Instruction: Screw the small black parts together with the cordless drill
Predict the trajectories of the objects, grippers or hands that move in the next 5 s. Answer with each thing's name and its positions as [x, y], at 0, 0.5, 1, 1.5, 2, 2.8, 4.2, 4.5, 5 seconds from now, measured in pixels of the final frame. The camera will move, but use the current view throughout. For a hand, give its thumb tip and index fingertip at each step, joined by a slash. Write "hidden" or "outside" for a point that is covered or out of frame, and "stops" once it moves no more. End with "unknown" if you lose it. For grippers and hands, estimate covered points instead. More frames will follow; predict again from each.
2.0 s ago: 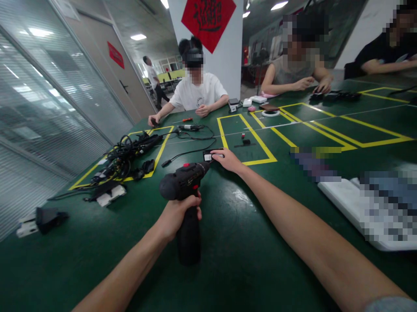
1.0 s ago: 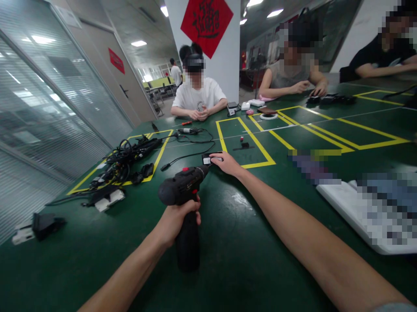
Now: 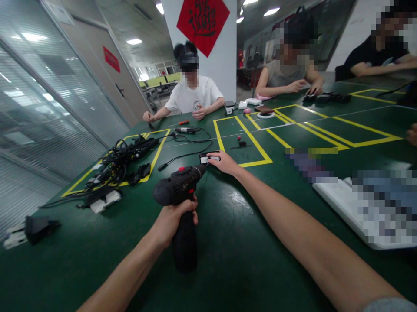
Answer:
black cordless drill: [180, 199] [181, 199] [181, 199] [181, 199] [181, 199] [207, 228] [212, 237] stops
left hand: [199, 203]/[198, 202] [198, 202]/[198, 201] [198, 203]/[197, 202] [198, 203]/[197, 201] [198, 202]/[197, 200] [197, 239]/[202, 222] [205, 225]/[212, 198] [205, 168]/[207, 155] [207, 163]/[209, 159]

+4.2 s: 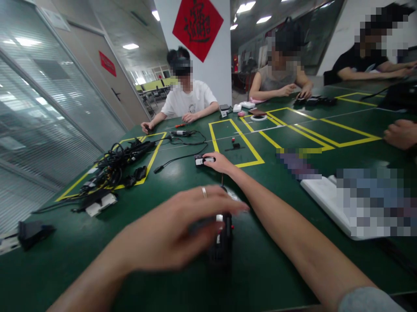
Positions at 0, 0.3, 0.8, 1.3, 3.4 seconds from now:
left hand: [197, 221]/[205, 197] [200, 170]/[202, 157] [202, 164]/[204, 161] [201, 164]/[201, 160] [200, 166]/[200, 159]

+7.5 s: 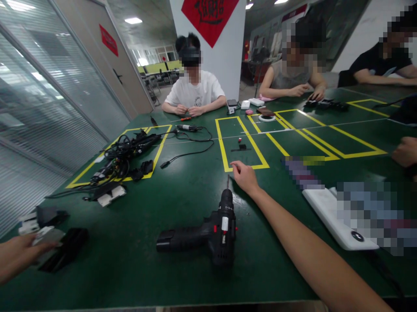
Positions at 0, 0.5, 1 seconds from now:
small black plastic housing: [68, 247] [73, 246] [79, 245]
right hand: [234, 166]/[230, 165] [233, 166]/[229, 165] [223, 173]/[219, 166]

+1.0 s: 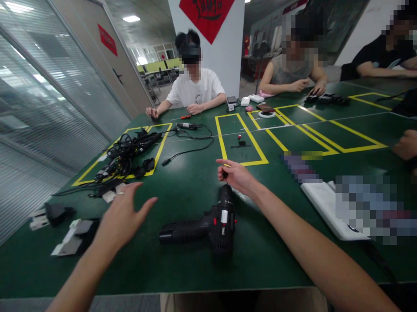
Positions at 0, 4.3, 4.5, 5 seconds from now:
small black plastic housing: [86, 237] hidden [167, 187] [200, 170]
small white and gray insert: [72, 237] hidden [171, 190] [202, 173]
right hand: [222, 169]/[218, 162] [233, 167]/[227, 167] stops

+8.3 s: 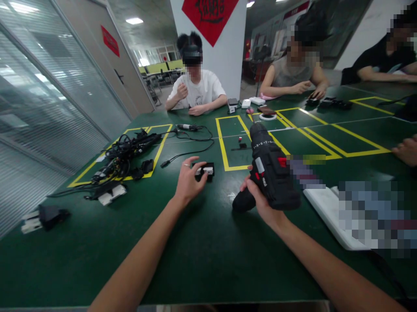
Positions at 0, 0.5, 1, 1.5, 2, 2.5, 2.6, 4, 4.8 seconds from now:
black cordless drill: [267, 178] [246, 179] [244, 190] [243, 192] [240, 195] [240, 195] [239, 196] [237, 195] [235, 193]
small black plastic housing: [205, 168] [206, 161] stops
left hand: [207, 175]/[208, 166] [208, 165]/[208, 162] [208, 165]/[208, 162] [207, 165]/[208, 162] [208, 167]/[208, 159] [208, 169]/[206, 157] [208, 169]/[206, 157] [206, 168]/[208, 162] [206, 166]/[208, 161]
right hand: [247, 179]/[243, 177] [231, 194]/[229, 185] [232, 202]/[230, 195] [230, 205]/[228, 198] [228, 207]/[228, 205] [228, 210]/[225, 205] [228, 211]/[226, 205] [226, 210]/[226, 203] [223, 205]/[223, 197]

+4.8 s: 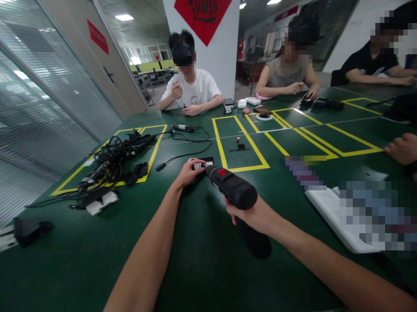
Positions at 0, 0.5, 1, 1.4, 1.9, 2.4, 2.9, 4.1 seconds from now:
right hand: [225, 212]/[225, 203] [226, 210]/[223, 195] [223, 219]/[225, 210] [229, 215]/[230, 213] [230, 212]/[235, 215] [231, 212]/[236, 215] [231, 211]/[233, 212] [231, 211]/[237, 217]

